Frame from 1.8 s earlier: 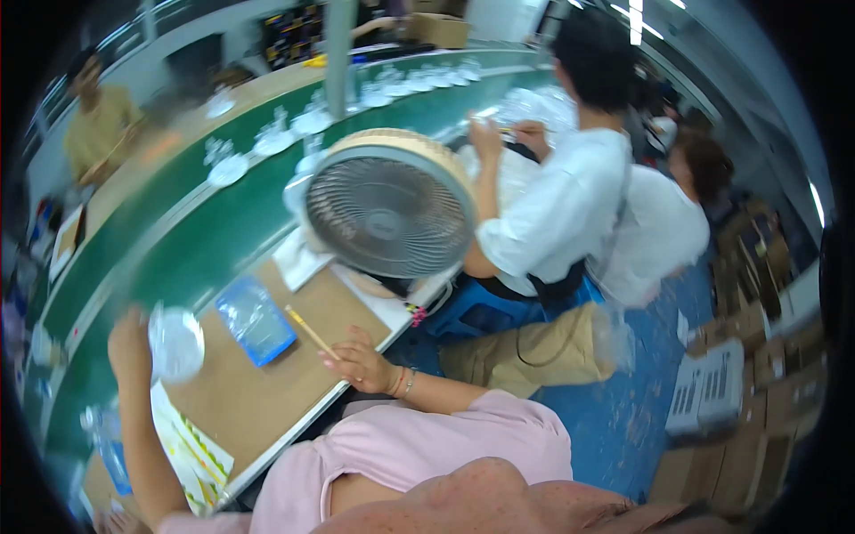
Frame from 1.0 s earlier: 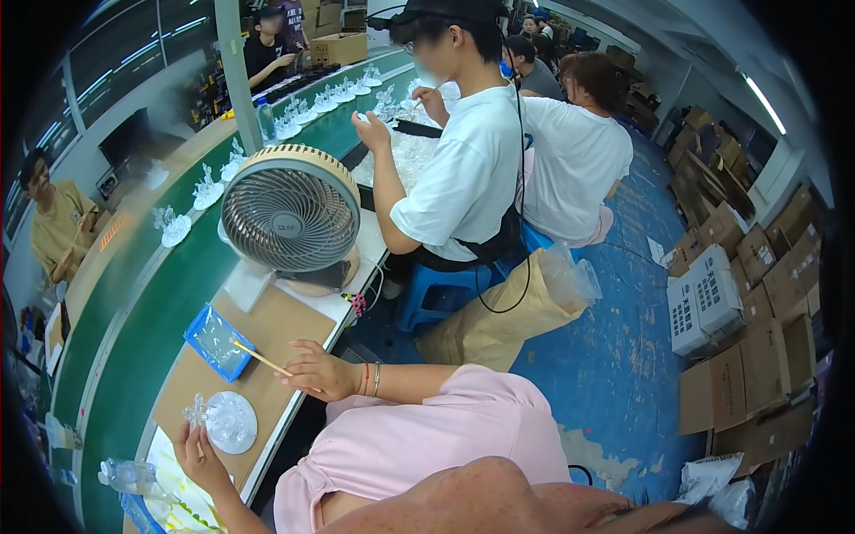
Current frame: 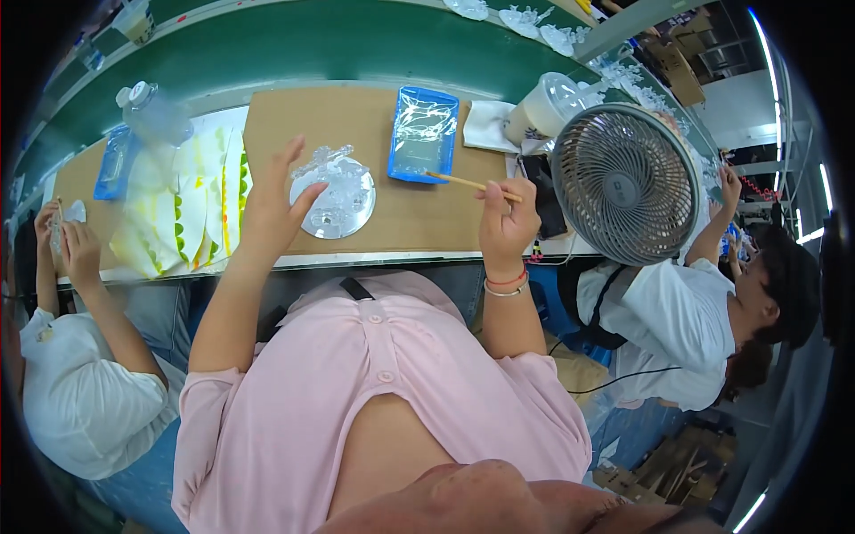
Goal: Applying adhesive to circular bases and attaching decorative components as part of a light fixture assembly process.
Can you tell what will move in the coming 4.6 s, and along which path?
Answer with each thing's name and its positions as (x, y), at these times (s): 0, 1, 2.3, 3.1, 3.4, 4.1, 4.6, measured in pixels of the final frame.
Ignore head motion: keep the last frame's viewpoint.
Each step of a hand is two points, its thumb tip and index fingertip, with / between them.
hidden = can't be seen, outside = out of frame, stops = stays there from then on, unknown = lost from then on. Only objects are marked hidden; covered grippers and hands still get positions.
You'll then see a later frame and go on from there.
thin wooden glue brush: (473, 186) (435, 157) (436, 143) (445, 151) (445, 151) (460, 152) (448, 196)
left hand: (316, 176)/(306, 148) (308, 191)/(304, 176) (286, 187)/(285, 175) (302, 186)/(300, 174) (304, 186)/(302, 174) (308, 183)/(306, 176) (314, 182)/(312, 173)
right hand: (489, 183)/(494, 186) (446, 145)/(452, 148) (433, 123)/(445, 140) (447, 131)/(456, 146) (455, 131)/(462, 145) (472, 135)/(476, 145) (488, 178)/(485, 185)

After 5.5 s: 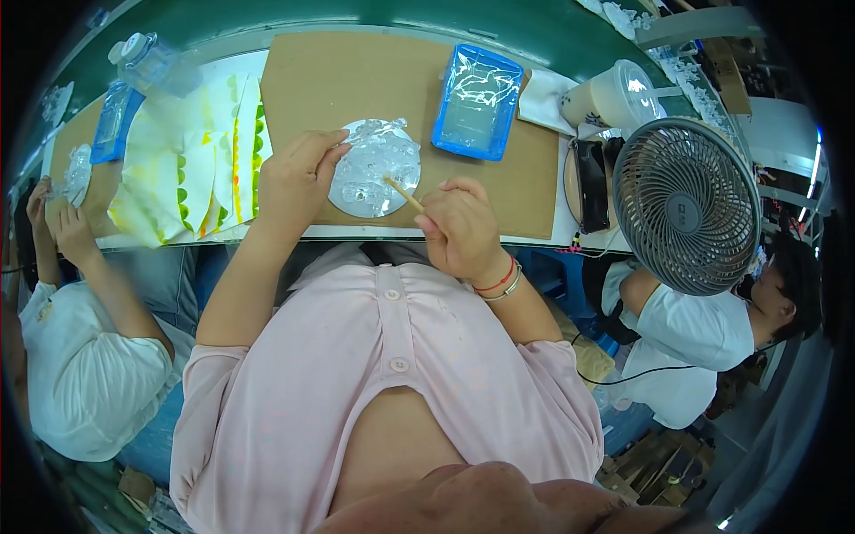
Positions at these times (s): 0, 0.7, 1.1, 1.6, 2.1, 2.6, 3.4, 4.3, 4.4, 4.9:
thin wooden glue brush: (415, 204) (406, 188) (377, 193) (386, 195) (395, 147) (427, 175) (444, 153) (446, 206) (453, 203) (427, 214)
right hand: (416, 212)/(425, 210) (420, 192)/(425, 190) (373, 222)/(381, 216) (379, 209)/(392, 205) (393, 143)/(409, 144) (431, 170)/(444, 172) (454, 138)/(459, 143) (454, 216)/(461, 216) (458, 212)/(465, 213) (436, 232)/(444, 228)

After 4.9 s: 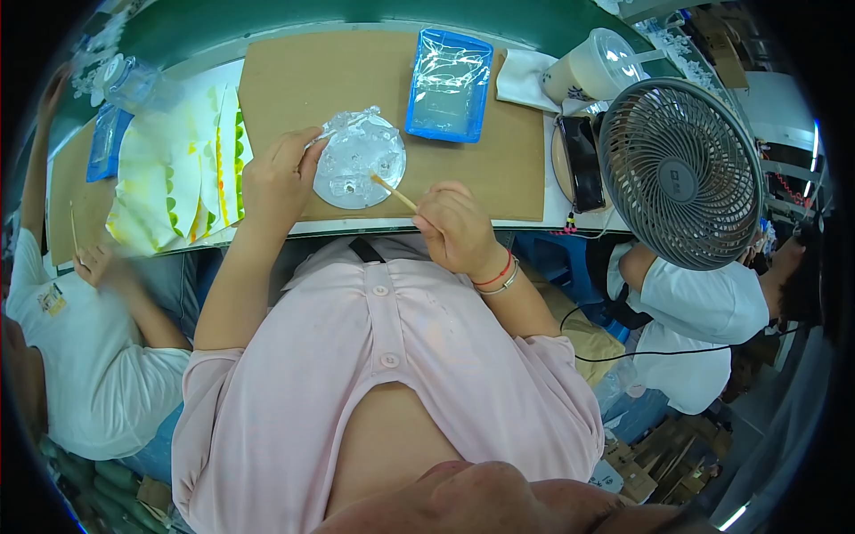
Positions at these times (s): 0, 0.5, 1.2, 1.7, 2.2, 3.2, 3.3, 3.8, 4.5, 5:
clear figurine on round white base: (358, 159) (355, 158) (350, 153) (340, 156) (325, 158) (335, 157) (335, 157) (343, 158) (350, 161) (359, 159)
thin wooden glue brush: (405, 200) (435, 209) (467, 205) (480, 196) (474, 191) (417, 195) (422, 183) (422, 199) (428, 197) (462, 208)
left hand: (322, 142)/(317, 134) (301, 143)/(297, 129) (300, 141)/(295, 128) (290, 150)/(285, 139) (279, 159)/(269, 129) (290, 187)/(317, 113) (292, 188)/(317, 115) (319, 195)/(320, 129) (342, 197)/(329, 136) (331, 210)/(326, 107)
right hand: (415, 217)/(422, 213) (433, 211)/(439, 211) (493, 214)/(479, 208) (512, 213)/(496, 202) (499, 211)/(496, 198) (431, 200)/(435, 196) (432, 193)/(436, 189) (431, 206)/(436, 204) (444, 203)/(450, 201) (470, 211)/(473, 207)

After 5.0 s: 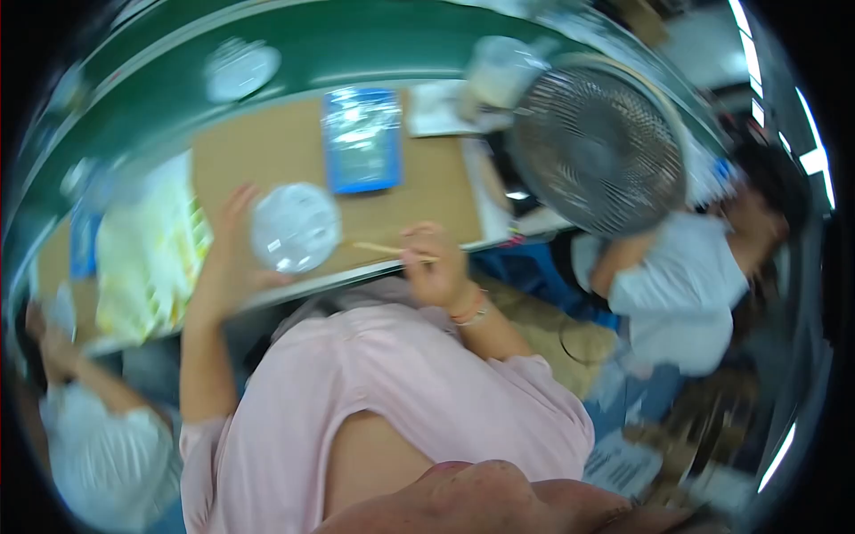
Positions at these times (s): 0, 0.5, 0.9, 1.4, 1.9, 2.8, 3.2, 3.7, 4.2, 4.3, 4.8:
thin wooden glue brush: (394, 251) (401, 260) (416, 259) (417, 257) (453, 220) (404, 165) (416, 204) (356, 251) (357, 261) stops
left hand: (283, 279)/(257, 189) (276, 258)/(260, 197) (284, 254)/(264, 193) (281, 251)/(264, 196) (295, 251)/(272, 198) (303, 257)/(276, 199) (311, 261)/(270, 201) (303, 263)/(274, 206) (301, 261)/(273, 205) unknown
right hand: (402, 251)/(404, 247) (407, 259)/(417, 258) (424, 257)/(427, 257) (432, 255)/(433, 257) (489, 228)/(479, 223) (415, 144)/(419, 150) (451, 186)/(447, 189) (364, 252)/(371, 250) (368, 275)/(374, 266) (370, 280)/(377, 270) (376, 280)/(381, 273)

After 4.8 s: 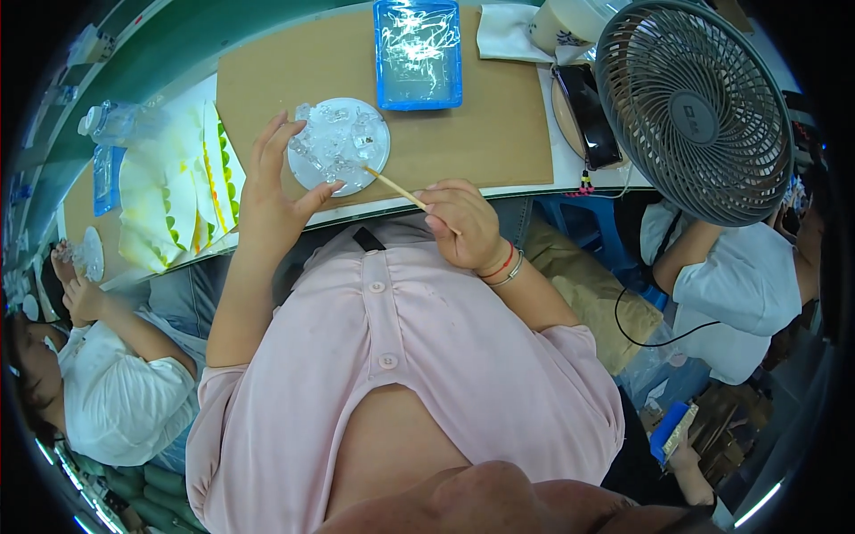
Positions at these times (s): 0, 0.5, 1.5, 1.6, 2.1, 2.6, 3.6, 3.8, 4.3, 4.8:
thin wooden glue brush: (407, 196) (421, 187) (432, 225) (432, 227) (435, 228) (437, 231) (496, 178) (486, 126) (448, 93) (454, 90)
left hand: (334, 184)/(303, 122) (336, 183)/(304, 123) (331, 179)/(298, 121) (331, 179)/(297, 120) (334, 178)/(298, 119) (333, 177)/(299, 120) (335, 181)/(285, 121) (329, 183)/(281, 120) (323, 177)/(292, 125) (311, 174)/(286, 130)
right hand: (423, 214)/(429, 206) (430, 197)/(434, 194) (446, 237)/(450, 235) (448, 239)/(452, 236) (451, 239)/(455, 235) (454, 244)/(458, 239) (533, 195)/(527, 190) (518, 133)/(512, 128) (461, 85)/(465, 82) (467, 77)/(474, 77)

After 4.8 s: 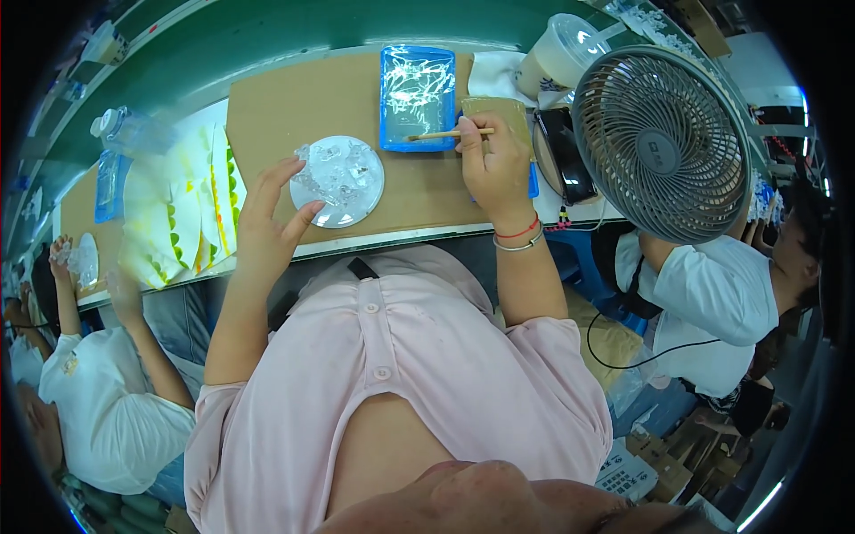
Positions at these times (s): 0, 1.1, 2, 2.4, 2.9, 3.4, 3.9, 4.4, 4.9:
thin wooden glue brush: (449, 133) (433, 197) (413, 191) (411, 206) (391, 223) (402, 239) (455, 194) (456, 133) (450, 175)
left hand: (318, 204)/(299, 161) (309, 206)/(301, 186) (310, 206)/(301, 189) (316, 208)/(306, 194) (326, 215)/(314, 201) (324, 220)/(318, 189) (327, 215)/(311, 194) (304, 208)/(287, 179) (308, 207)/(306, 195)
right hand: (462, 122)/(466, 122) (452, 190)/(453, 192) (425, 188)/(430, 186) (418, 201)/(423, 200) (401, 223)/(407, 222) (416, 236)/(421, 236) (474, 199)/(471, 203) (464, 125)/(469, 124) (484, 167)/(478, 166)

